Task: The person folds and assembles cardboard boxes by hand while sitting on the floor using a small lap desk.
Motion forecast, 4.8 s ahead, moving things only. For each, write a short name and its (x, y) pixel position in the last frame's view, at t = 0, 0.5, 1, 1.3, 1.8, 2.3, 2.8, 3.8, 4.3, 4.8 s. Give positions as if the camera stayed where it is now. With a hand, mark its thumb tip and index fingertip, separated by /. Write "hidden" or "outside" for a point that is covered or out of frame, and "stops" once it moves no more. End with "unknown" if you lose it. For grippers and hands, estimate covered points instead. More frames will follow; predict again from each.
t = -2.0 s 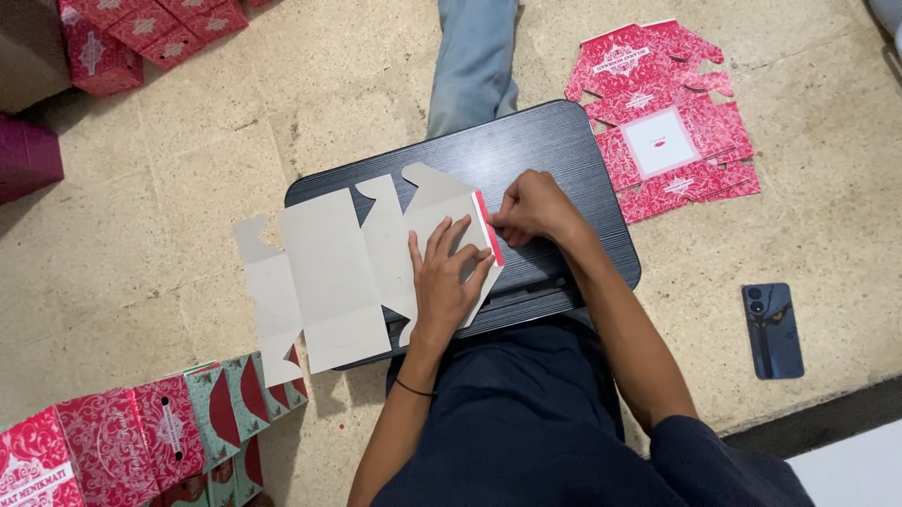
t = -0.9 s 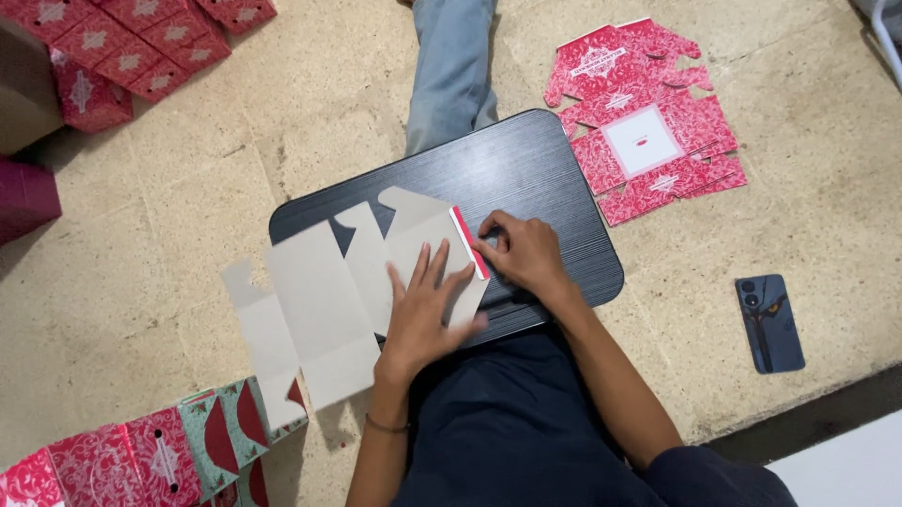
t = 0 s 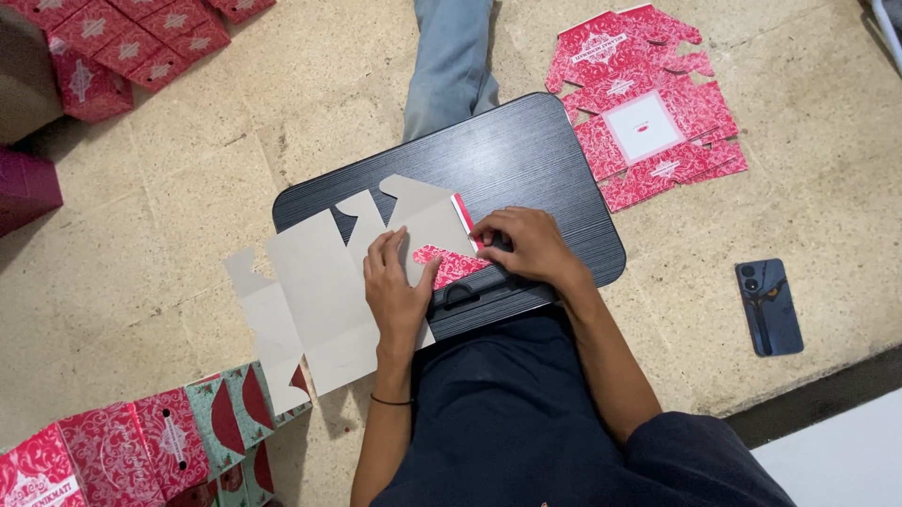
red patterned cardboard box: (352, 292) (350, 290) (350, 291) (350, 294) (353, 307) (351, 299) (355, 291) (413, 258) (419, 255) (424, 256)
left hand: (440, 257)/(405, 230) (434, 271)/(424, 241) (441, 276)/(409, 205) (438, 276)/(367, 203) (430, 294)/(422, 249) (434, 295)/(422, 247) (425, 300)/(426, 244) (474, 253)/(485, 212) (446, 227)/(429, 151) (467, 249)/(455, 213)
right hand: (477, 253)/(475, 237) (471, 262)/(474, 235) (472, 262)/(459, 207) (472, 265)/(463, 207) (411, 301)/(401, 251) (417, 268)/(436, 209) (427, 263)/(450, 198) (479, 223)/(478, 182) (474, 227)/(480, 181) (473, 220)/(485, 183)

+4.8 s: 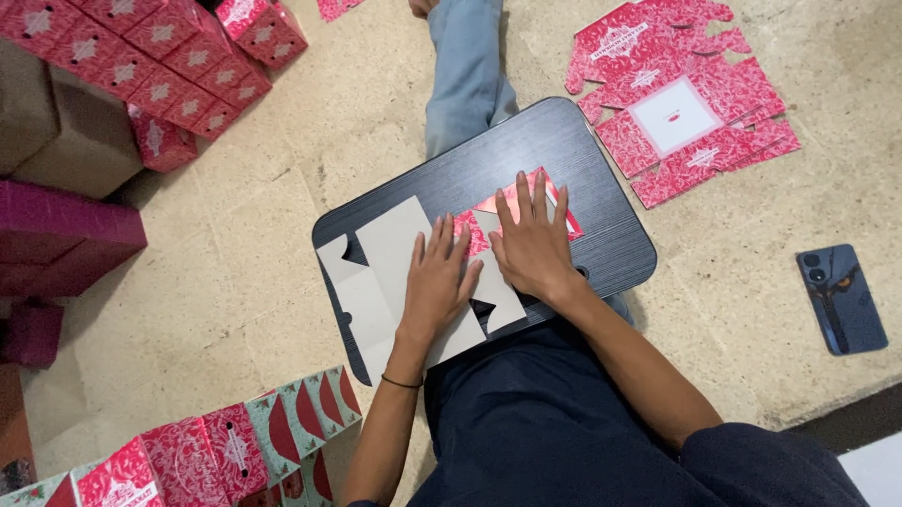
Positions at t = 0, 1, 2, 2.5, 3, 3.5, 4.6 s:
red patterned cardboard box: (443, 270) (437, 268) (426, 276) (429, 270) (463, 250) (472, 241) (505, 223)
left hand: (484, 261)/(471, 227) (505, 348)/(474, 248) (466, 276)/(454, 244) (471, 281)/(470, 249) (479, 350)/(459, 291) (454, 314)/(451, 291) (447, 236)/(438, 207)
right hand: (487, 232)/(499, 195) (467, 203)/(497, 189) (498, 250)/(497, 203) (467, 281)/(497, 212) (520, 272)/(495, 214) (533, 264)/(515, 267) (480, 289)/(473, 269)

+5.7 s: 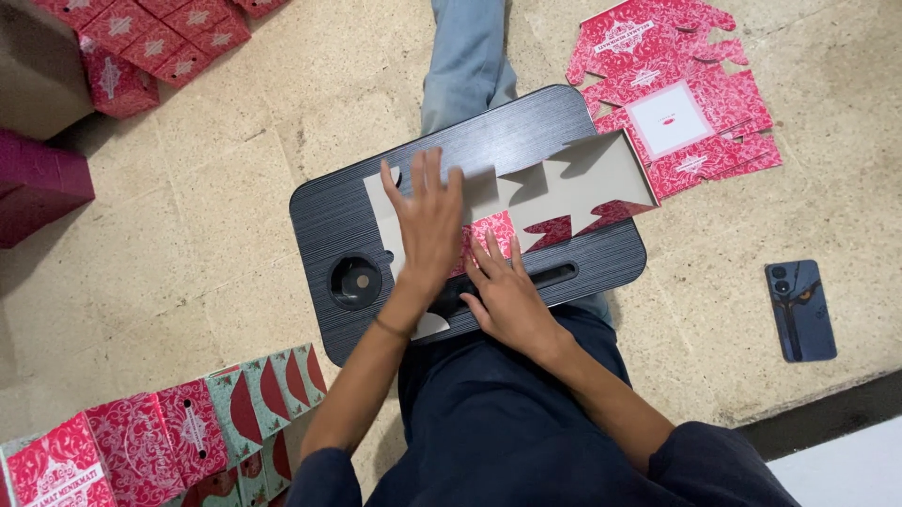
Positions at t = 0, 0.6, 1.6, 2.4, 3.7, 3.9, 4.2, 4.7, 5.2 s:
left hand: (453, 192)/(453, 179) (471, 258)/(471, 218) (429, 271)/(427, 244) (429, 265)/(410, 233) (429, 347)/(405, 268) (419, 306)/(405, 269) (418, 278)/(390, 247) (431, 274)/(409, 242) (423, 282)/(383, 248)
right hand: (462, 297)/(464, 261) (449, 283)/(454, 237) (457, 241)/(460, 199) (455, 240)/(456, 199) (455, 241)/(460, 199) (454, 241)/(459, 199) (451, 240)/(455, 199) (429, 261)/(457, 208) (438, 257)/(453, 203)

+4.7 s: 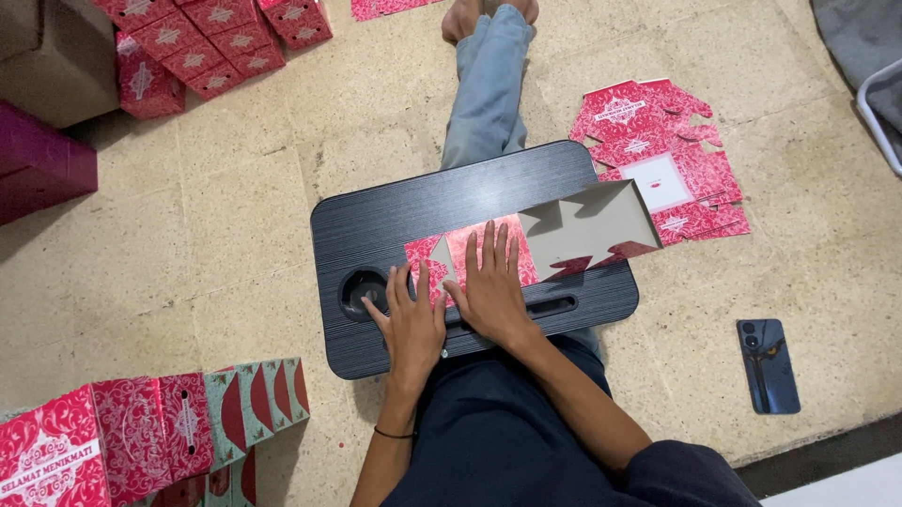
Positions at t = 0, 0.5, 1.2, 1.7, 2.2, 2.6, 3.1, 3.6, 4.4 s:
red patterned cardboard box: (528, 245) (518, 237) (497, 243) (480, 247) (424, 231) (375, 218) (384, 213) (371, 265) (381, 276)
left hand: (442, 295)/(425, 263) (434, 302)/(400, 266) (406, 284)/(391, 260) (383, 282)/(379, 283) unknown
right hand: (441, 283)/(472, 237) (450, 281)/(469, 232) (452, 290)/(455, 238) (440, 299)/(440, 252) (461, 280)/(461, 265) (442, 305)/(432, 288) (459, 276)/(445, 268) (494, 276)/(473, 269) (502, 281)/(488, 274)

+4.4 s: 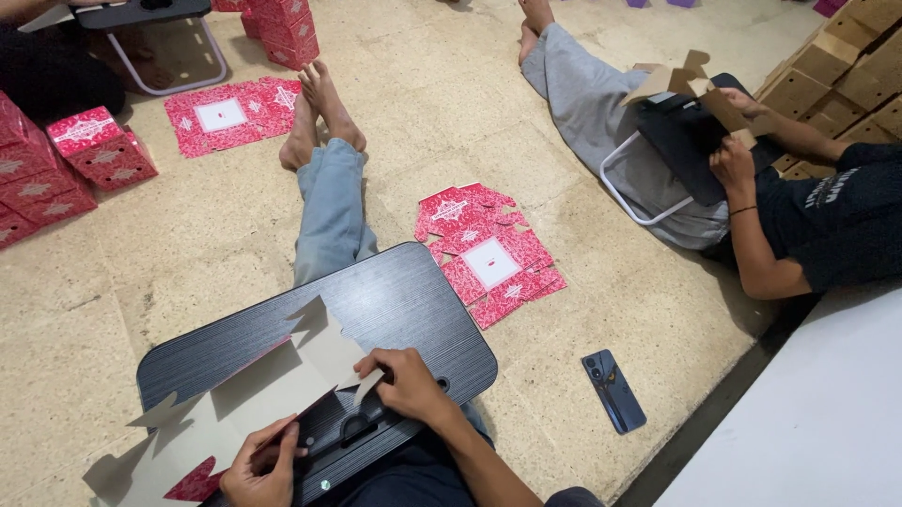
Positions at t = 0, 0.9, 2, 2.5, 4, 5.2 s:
red patterned cardboard box: (240, 413) (239, 415) (236, 415) (236, 416) (232, 421) (258, 400)
left hand: (295, 423)/(289, 419) (306, 423)/(296, 428) (309, 425)/(303, 424) (315, 429)/(312, 422) (298, 421)/(306, 415) (264, 448)/(243, 451)
right hand: (376, 379)/(360, 377) (339, 404)/(344, 391) (345, 404)/(352, 399) (347, 404)/(339, 407) (348, 398)/(319, 386) (360, 381)/(353, 379)

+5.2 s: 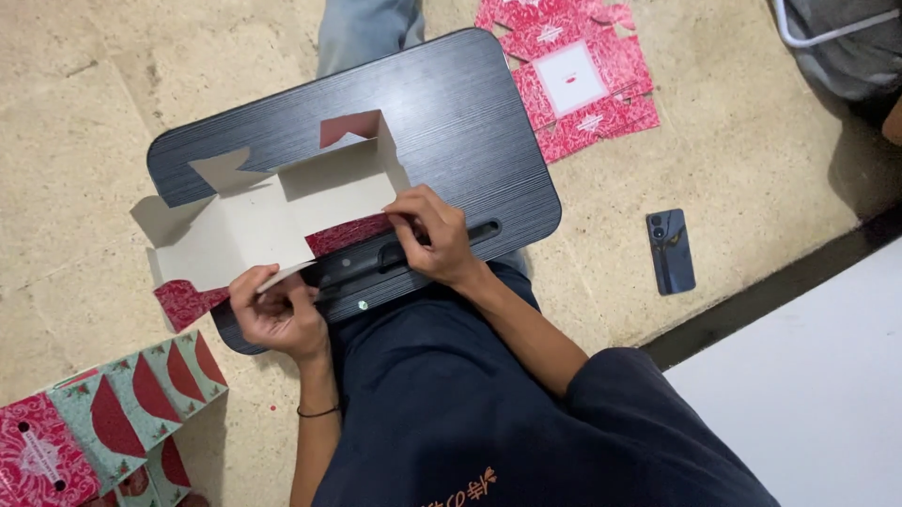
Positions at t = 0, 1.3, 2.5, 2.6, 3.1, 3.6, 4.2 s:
red patterned cardboard box: (275, 218) (269, 222) (314, 149) (312, 154) (307, 166) (314, 163) (346, 168)
left hand: (288, 266)/(266, 267) (340, 253)/(337, 240) (325, 250)/(328, 225) (318, 257)/(318, 227) (330, 245)/(311, 228) (327, 253)/(333, 248) (341, 246)/(335, 250)
right hand: (391, 212)/(383, 211) (374, 242)/(368, 247) (388, 214)/(389, 200) (373, 247)/(364, 235) (372, 237)/(357, 231) (384, 217)/(363, 199) (375, 219)/(369, 220)

